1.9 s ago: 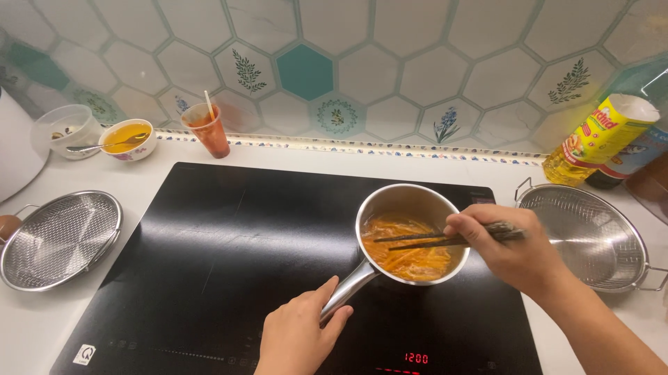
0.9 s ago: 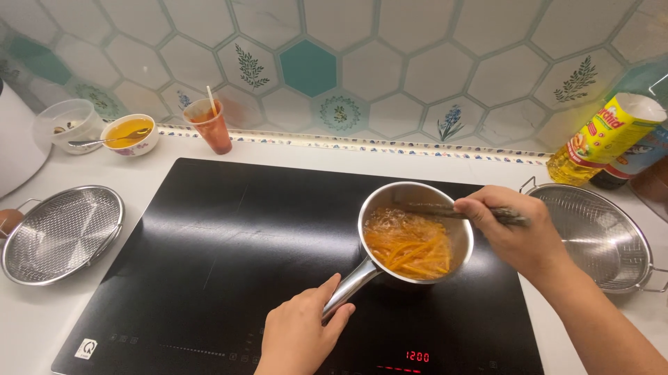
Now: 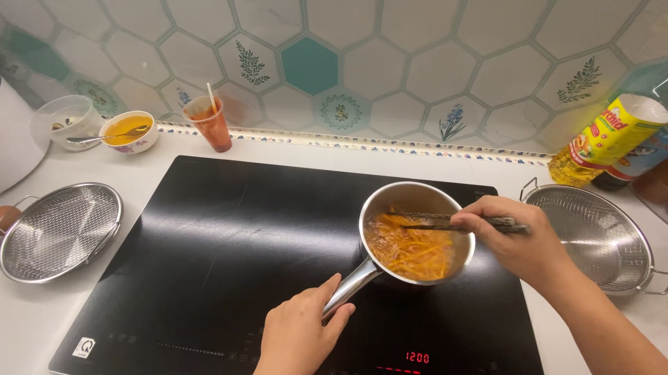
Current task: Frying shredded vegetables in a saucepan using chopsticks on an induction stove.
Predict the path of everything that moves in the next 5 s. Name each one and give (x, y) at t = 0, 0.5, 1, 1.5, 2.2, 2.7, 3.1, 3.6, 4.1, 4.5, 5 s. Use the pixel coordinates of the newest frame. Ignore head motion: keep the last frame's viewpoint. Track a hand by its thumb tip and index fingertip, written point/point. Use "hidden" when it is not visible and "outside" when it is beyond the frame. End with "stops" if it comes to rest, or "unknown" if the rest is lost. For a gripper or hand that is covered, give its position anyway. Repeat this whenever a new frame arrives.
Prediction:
pair of dark chopsticks: (457, 223) (466, 215) (469, 232) (486, 228) (482, 252) (494, 228) (483, 234) (485, 234) (475, 228) (482, 235) (459, 245)
right hand: (461, 221)/(459, 218) (476, 209)/(468, 212) (476, 221)/(469, 222) (500, 222)/(492, 220) (495, 237)/(490, 240) (503, 218)/(500, 222) (491, 225)/(491, 229) (487, 222)/(492, 227) (481, 224)/(479, 224) (480, 225)/(481, 227) (460, 241)/(459, 239)

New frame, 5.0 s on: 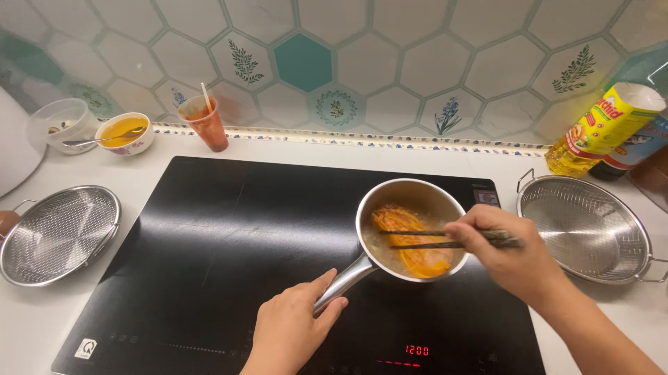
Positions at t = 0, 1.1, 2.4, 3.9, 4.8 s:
pair of dark chopsticks: (452, 239) (485, 234) (479, 238) (465, 238) (458, 235)
left hand: (342, 301)/(333, 269) (342, 303)/(331, 268) outside/(395, 366) (343, 293)/(337, 269) (342, 291)/(335, 266)
right hand: (453, 235)/(452, 233) (493, 220)/(489, 229) (480, 225)/(478, 228) (465, 233)/(468, 231) (458, 232)/(464, 231)

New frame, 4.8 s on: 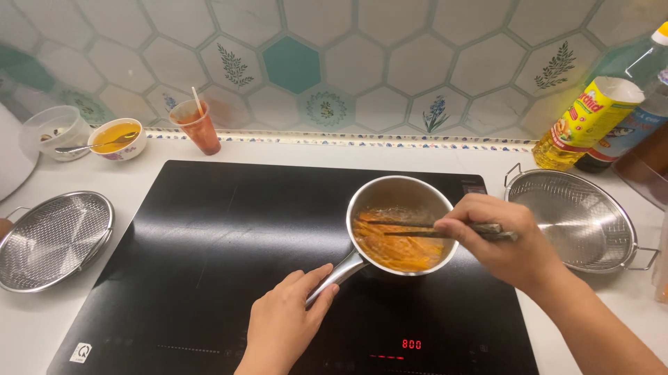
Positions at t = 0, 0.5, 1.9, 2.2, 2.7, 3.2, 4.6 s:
pair of dark chopsticks: (443, 229) (457, 215) (467, 222) (460, 235) (461, 234) (472, 236) (468, 228)
right hand: (443, 226)/(449, 225) (454, 215)/(456, 210) (474, 214)/(473, 214) (461, 230)/(463, 230) (460, 230)/(462, 228) (474, 220)/(472, 229) (475, 229)/(473, 229)

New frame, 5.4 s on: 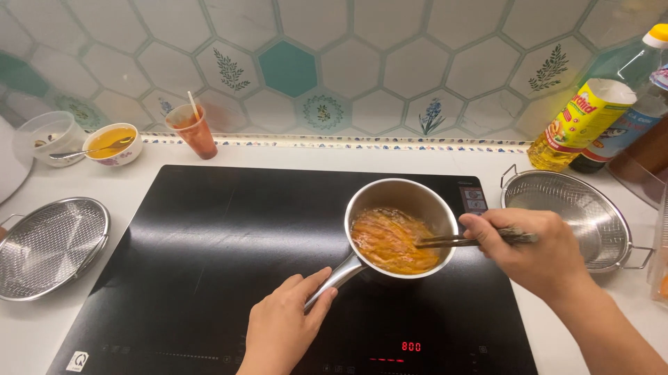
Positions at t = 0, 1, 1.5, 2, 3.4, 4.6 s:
pair of dark chopsticks: (474, 240) (479, 234) (479, 224) (455, 232) (456, 231) (444, 231)
right hand: (470, 223)/(471, 224) (481, 215)/(483, 223) (478, 213)/(482, 218) (464, 225)/(459, 221) (469, 218)/(457, 223) (456, 221)/(445, 228)

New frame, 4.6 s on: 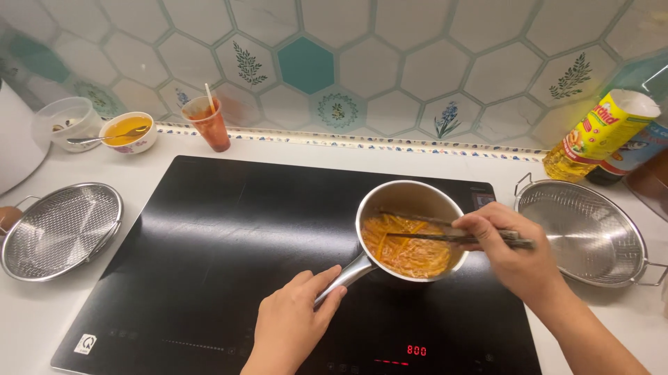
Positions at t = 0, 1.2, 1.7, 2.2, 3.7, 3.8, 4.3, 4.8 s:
pair of dark chopsticks: (457, 232) (476, 230) (456, 234) (461, 247) (481, 244) (488, 239) (473, 238) (467, 236)
right hand: (470, 224)/(458, 229) (479, 214)/(477, 225) (453, 224)/(454, 230) (467, 231)/(462, 238) (488, 222)/(480, 235) (483, 224)/(484, 233) (475, 223)/(475, 229) (476, 232)/(468, 230)

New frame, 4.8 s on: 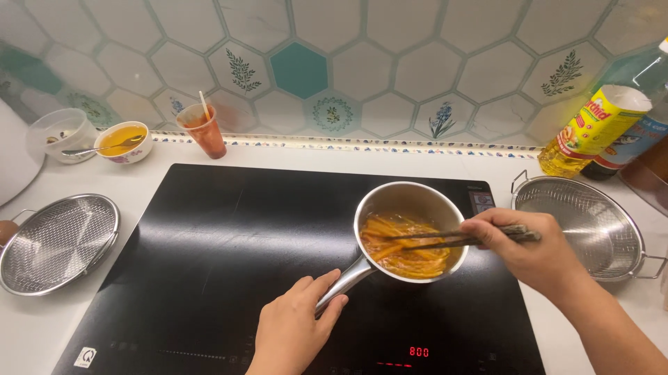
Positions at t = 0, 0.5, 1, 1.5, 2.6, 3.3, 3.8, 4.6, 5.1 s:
pair of dark chopsticks: (463, 237) (458, 241) (459, 241) (458, 242) (464, 234) (464, 233) (468, 237) (474, 223) (459, 245)
right hand: (472, 233)/(464, 231) (461, 231)/(461, 230) (458, 228)/(456, 225) (466, 228)/(459, 232) (480, 218)/(470, 225) (476, 221)/(472, 224) (474, 216)/(475, 223) (486, 211)/(479, 215) (475, 225)/(467, 234)

